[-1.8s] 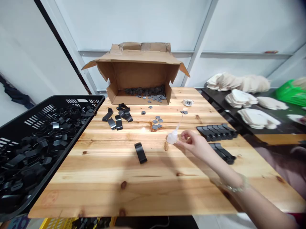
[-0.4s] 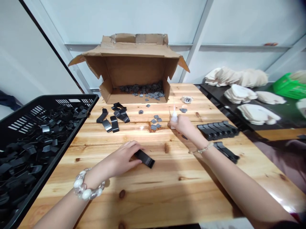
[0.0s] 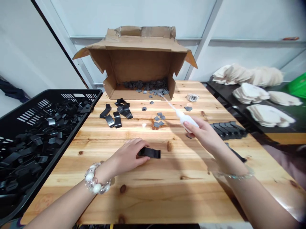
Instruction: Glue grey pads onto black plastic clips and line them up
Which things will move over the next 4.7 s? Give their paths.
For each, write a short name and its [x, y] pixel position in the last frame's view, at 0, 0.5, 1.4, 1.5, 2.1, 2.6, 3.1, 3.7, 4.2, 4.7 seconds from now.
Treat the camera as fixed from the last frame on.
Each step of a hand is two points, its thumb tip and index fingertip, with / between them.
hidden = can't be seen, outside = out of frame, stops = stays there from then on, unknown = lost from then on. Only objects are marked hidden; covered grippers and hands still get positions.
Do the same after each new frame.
white glue bottle: [188, 122] [201, 126] [195, 139] [195, 139] [195, 139] [194, 139] [195, 139] [194, 140] [196, 139] [197, 139]
black plastic clip: [150, 153] [152, 159] [153, 163] stops
left hand: [149, 157]/[149, 149] [150, 164]/[152, 157] [151, 167]/[153, 160] stops
right hand: [184, 123]/[183, 126] [195, 126]/[196, 127] [185, 140]/[191, 141] [185, 140]/[190, 141] [183, 140]/[189, 142] [184, 140]/[190, 142] [185, 142]/[190, 141] [184, 141]/[189, 143] [185, 140]/[191, 142] [187, 141]/[193, 142]

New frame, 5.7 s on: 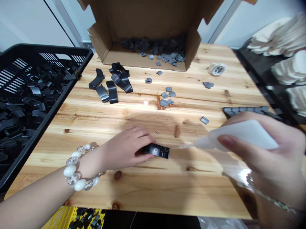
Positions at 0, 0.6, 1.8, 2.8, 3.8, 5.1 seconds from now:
white glue bottle: [241, 136] [249, 113] [193, 105] stops
black plastic clip: [156, 150] [156, 150] [157, 148] [152, 152] [157, 161] [157, 161]
small grey pad: hidden hidden hidden [160, 128] [164, 133] [166, 147]
right hand: [216, 137]/[224, 137] [241, 110]/[245, 117] [193, 112]/[204, 105] [163, 131]/[160, 135] [169, 135]/[174, 130] [172, 151]/[170, 143]

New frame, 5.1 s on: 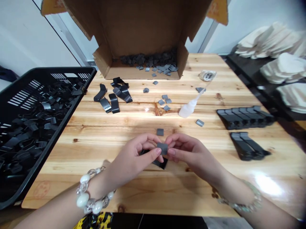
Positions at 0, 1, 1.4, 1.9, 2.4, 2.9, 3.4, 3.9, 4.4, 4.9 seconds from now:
black plastic clip: [158, 161] [157, 158] [155, 143] [158, 149] [158, 150] [158, 151] [159, 152] [159, 151] [161, 163] [158, 154]
small grey pad: [163, 148] [170, 140] [174, 140] [164, 146] [162, 146] [163, 147] [164, 148] [164, 146] [161, 153] [151, 142]
left hand: [162, 149]/[162, 145] [157, 163]/[154, 156] [162, 152]/[161, 148] [162, 155]/[165, 147] [163, 156]/[165, 148] [163, 157]/[166, 149] [162, 159]/[162, 153] [168, 160]/[170, 154] [165, 151]/[160, 149] [159, 140]/[155, 145]
right hand: [168, 152]/[166, 145] [171, 138]/[169, 136] [174, 140]/[175, 138] [168, 147]/[167, 148] [166, 147]/[168, 149] [166, 145]/[170, 149] [167, 146]/[172, 150] [169, 144]/[167, 143] [167, 144]/[167, 153] [160, 167]/[170, 174]

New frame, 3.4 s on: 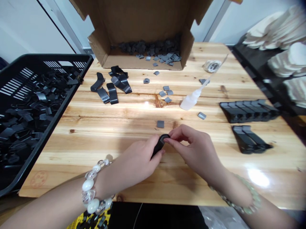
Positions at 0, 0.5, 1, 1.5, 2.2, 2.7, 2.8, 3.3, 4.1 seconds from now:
black plastic clip: [159, 144] [159, 142] [161, 154] [158, 144] [157, 148] [212, 110] [285, 103] [269, 140] [269, 138]
small grey pad: [165, 139] [164, 136] [161, 143] [152, 131] [147, 134] [201, 104] [275, 92] [258, 129] [258, 128]
left hand: [162, 151]/[162, 145] [168, 151]/[170, 146] [166, 142]/[161, 141] [159, 131]/[155, 137] [158, 131]/[148, 146] [155, 131]/[154, 143] [155, 131]/[155, 144] [156, 130]/[157, 143] [152, 129]/[158, 135]
right hand: [168, 138]/[172, 142] [170, 135]/[168, 135] [168, 135]/[167, 144] [160, 159]/[170, 166] [161, 162]/[164, 165] [223, 122]/[218, 122] [280, 116]/[273, 118] [275, 142]/[273, 145] [152, 94]/[156, 94]

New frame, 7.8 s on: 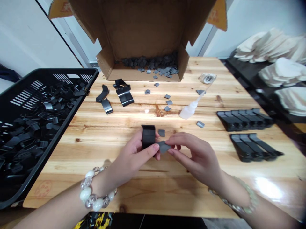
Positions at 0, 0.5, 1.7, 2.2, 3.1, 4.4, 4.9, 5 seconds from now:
white glue bottle: [188, 110] [188, 110] [186, 111] [200, 104] [235, 115] [235, 124] [227, 111] [223, 107]
black plastic clip: [149, 137] [158, 143] [157, 143] [156, 143] [157, 146] [160, 149] stops
small grey pad: [164, 147] [159, 150] [158, 147] [156, 145] [158, 147] [160, 151] stops
left hand: [159, 144]/[159, 138] [165, 152]/[168, 141] [162, 144]/[165, 146] [161, 143]/[164, 144] [161, 144]/[164, 147] [165, 148]/[164, 153] stops
right hand: [170, 149]/[166, 145] [163, 146]/[165, 149] [184, 118]/[187, 117] [199, 114]/[196, 111] [224, 111]/[227, 112] [220, 119]/[228, 116] [237, 101]/[224, 108] [233, 101]/[218, 107]

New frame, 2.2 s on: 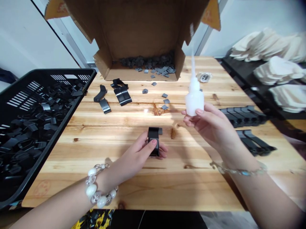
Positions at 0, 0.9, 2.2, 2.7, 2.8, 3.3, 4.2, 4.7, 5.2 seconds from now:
white glue bottle: [195, 101] [228, 111] [228, 118] [221, 106] [218, 103] [217, 103] [222, 112] stops
black plastic clip: [153, 141] [154, 144] [157, 146] [157, 147] [156, 146] [155, 145] [153, 142] stops
small grey pad: [153, 142] [155, 144] [157, 148] [157, 148] [156, 146] [156, 146] [154, 142] stops
left hand: [158, 140]/[161, 141] [158, 141]/[161, 144] [161, 145]/[161, 150] [162, 145]/[161, 150] [161, 144]/[161, 149] [160, 143]/[160, 147] [157, 139]/[159, 143] [158, 140]/[159, 145] [158, 140]/[159, 146]
right hand: [194, 111]/[191, 109] [217, 107]/[221, 108] [214, 115]/[221, 112] [229, 97]/[217, 105] [225, 97]/[211, 104] [212, 105]/[207, 103] [210, 117]/[217, 116] [208, 118]/[215, 118] [206, 118]/[214, 117]

